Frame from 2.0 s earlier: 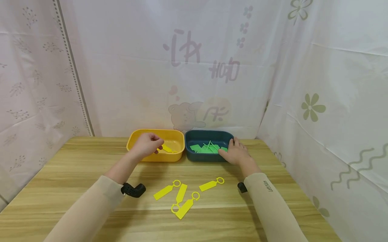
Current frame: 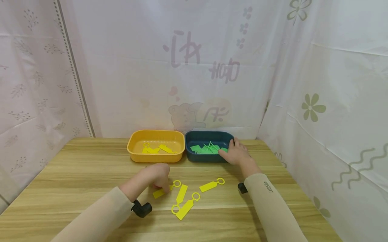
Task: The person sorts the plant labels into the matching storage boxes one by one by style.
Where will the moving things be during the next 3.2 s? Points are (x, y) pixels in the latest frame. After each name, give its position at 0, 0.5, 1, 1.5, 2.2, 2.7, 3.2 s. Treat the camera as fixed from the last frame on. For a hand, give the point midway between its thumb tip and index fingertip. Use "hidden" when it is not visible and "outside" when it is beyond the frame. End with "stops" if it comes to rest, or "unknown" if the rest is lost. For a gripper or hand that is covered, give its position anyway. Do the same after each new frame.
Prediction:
yellow ring-top plant label: (165, 191) (165, 186) (165, 183) (170, 170) (164, 142) (158, 135) (163, 147)
left hand: (172, 188) (174, 185) (173, 182) (177, 170) (169, 143) (163, 136) (163, 135)

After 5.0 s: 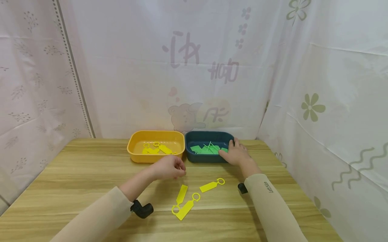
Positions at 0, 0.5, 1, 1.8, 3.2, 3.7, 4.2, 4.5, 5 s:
yellow ring-top plant label: (181, 198) (180, 198) (178, 195) (175, 192) (175, 189) (175, 189) (174, 185) (177, 172) (171, 145)
left hand: (192, 174) (189, 193) (186, 193) (183, 190) (182, 189) (181, 189) (182, 185) (184, 172) (176, 148)

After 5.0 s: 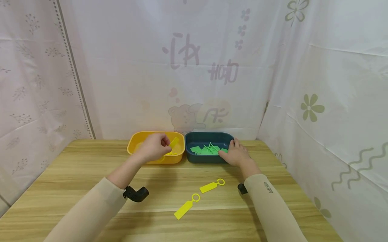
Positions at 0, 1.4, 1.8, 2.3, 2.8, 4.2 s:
left hand: (176, 148) (156, 135) (158, 137) (169, 143) (186, 156) (194, 204)

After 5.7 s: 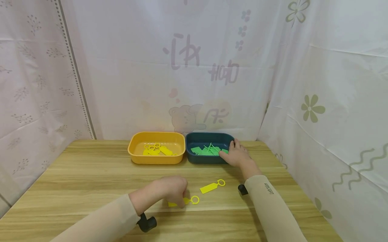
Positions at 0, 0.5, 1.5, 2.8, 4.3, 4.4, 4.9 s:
yellow ring-top plant label: (182, 202) (182, 202) (183, 203) (180, 201) (175, 156) (173, 152) (152, 138)
left hand: (189, 202) (189, 202) (186, 202) (184, 201) (177, 161) (175, 156) (161, 141)

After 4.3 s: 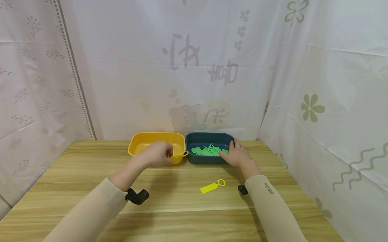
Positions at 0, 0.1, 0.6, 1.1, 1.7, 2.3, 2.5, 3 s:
yellow ring-top plant label: (175, 157) (173, 152) (152, 139) hidden hidden hidden hidden hidden
left hand: (177, 161) (175, 156) (161, 141) (151, 140) (150, 143) (164, 146) (170, 147) (187, 154)

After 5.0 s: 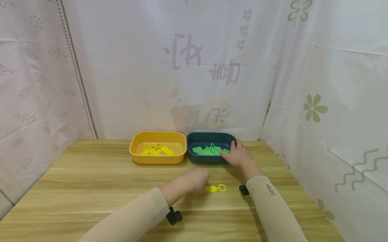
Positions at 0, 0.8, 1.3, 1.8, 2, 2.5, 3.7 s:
yellow ring-top plant label: (212, 189) (212, 180) (206, 160) (197, 148) (191, 142) (174, 133) hidden
left hand: (210, 189) (211, 181) (204, 165) (195, 153) (190, 148) (175, 140) (170, 141)

